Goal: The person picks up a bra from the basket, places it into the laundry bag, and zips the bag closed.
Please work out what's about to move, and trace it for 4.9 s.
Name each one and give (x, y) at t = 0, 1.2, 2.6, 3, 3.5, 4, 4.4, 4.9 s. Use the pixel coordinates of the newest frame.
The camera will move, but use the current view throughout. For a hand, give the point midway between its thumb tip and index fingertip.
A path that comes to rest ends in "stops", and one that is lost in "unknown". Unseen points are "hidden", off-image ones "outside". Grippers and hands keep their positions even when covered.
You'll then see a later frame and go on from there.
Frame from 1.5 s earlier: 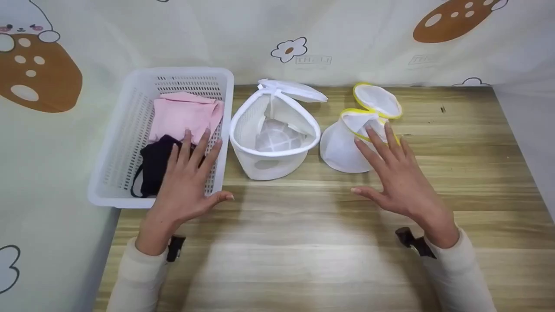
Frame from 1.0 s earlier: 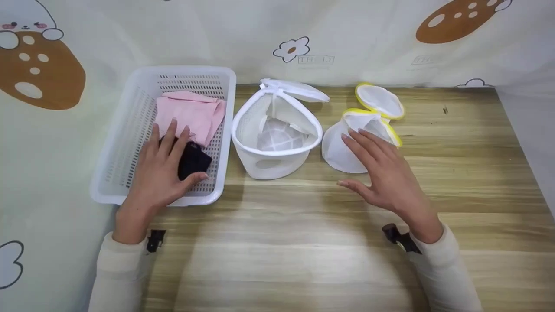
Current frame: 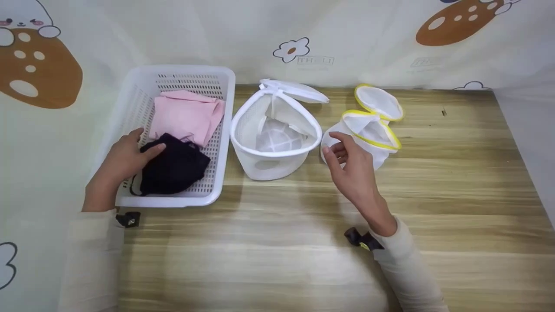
black bra: (173, 165) (174, 165) (182, 168) (182, 166) (181, 164) (179, 161) (175, 152) (168, 141)
left hand: (149, 138) (159, 154) (163, 170) (164, 170) (168, 163) (165, 157) (159, 148) (150, 138)
right hand: (323, 144) (313, 135) stops

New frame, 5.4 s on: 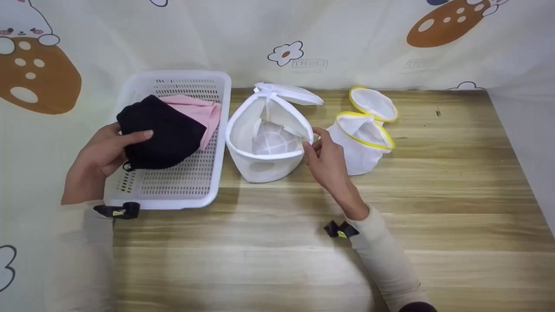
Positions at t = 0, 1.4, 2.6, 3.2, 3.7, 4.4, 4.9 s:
black bra: (160, 133) (222, 107) (264, 119) (267, 128) (265, 135) stops
left hand: (146, 131) (207, 102) (253, 110) (261, 121) (264, 132) stops

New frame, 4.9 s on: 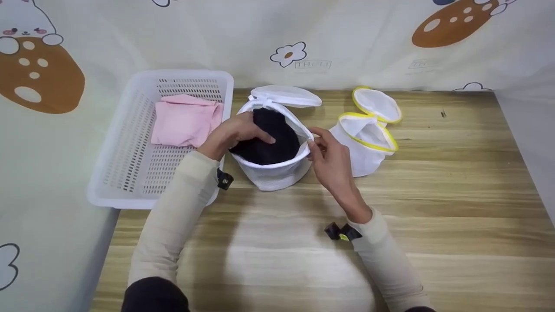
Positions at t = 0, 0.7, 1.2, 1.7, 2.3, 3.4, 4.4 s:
black bra: (269, 140) (278, 139) (281, 141) (281, 143) (281, 144) (281, 149) (281, 149)
left hand: (264, 135) (275, 135) (276, 135) (272, 135) (262, 131) (235, 132) (229, 123)

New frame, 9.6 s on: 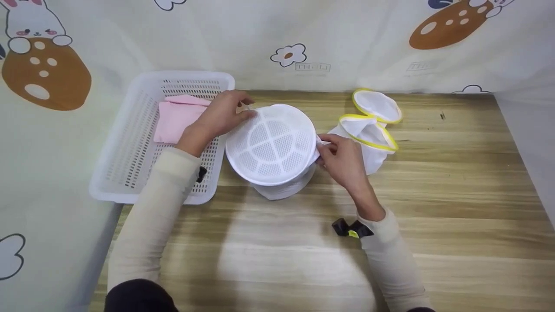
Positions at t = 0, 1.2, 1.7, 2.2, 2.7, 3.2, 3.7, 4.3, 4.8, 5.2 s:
white mesh laundry bag with round lid: (272, 150) (269, 158) (270, 160) (270, 166) (271, 167) (270, 167) (268, 167) stops
left hand: (251, 112) (264, 121) (264, 120) (268, 122) (267, 122) (267, 125) (263, 130) (271, 128) (268, 131) (272, 133)
right hand: (313, 143) (303, 152) (304, 139) (273, 128) (268, 124) (276, 122) (279, 123) (280, 122) (281, 124) (282, 127)

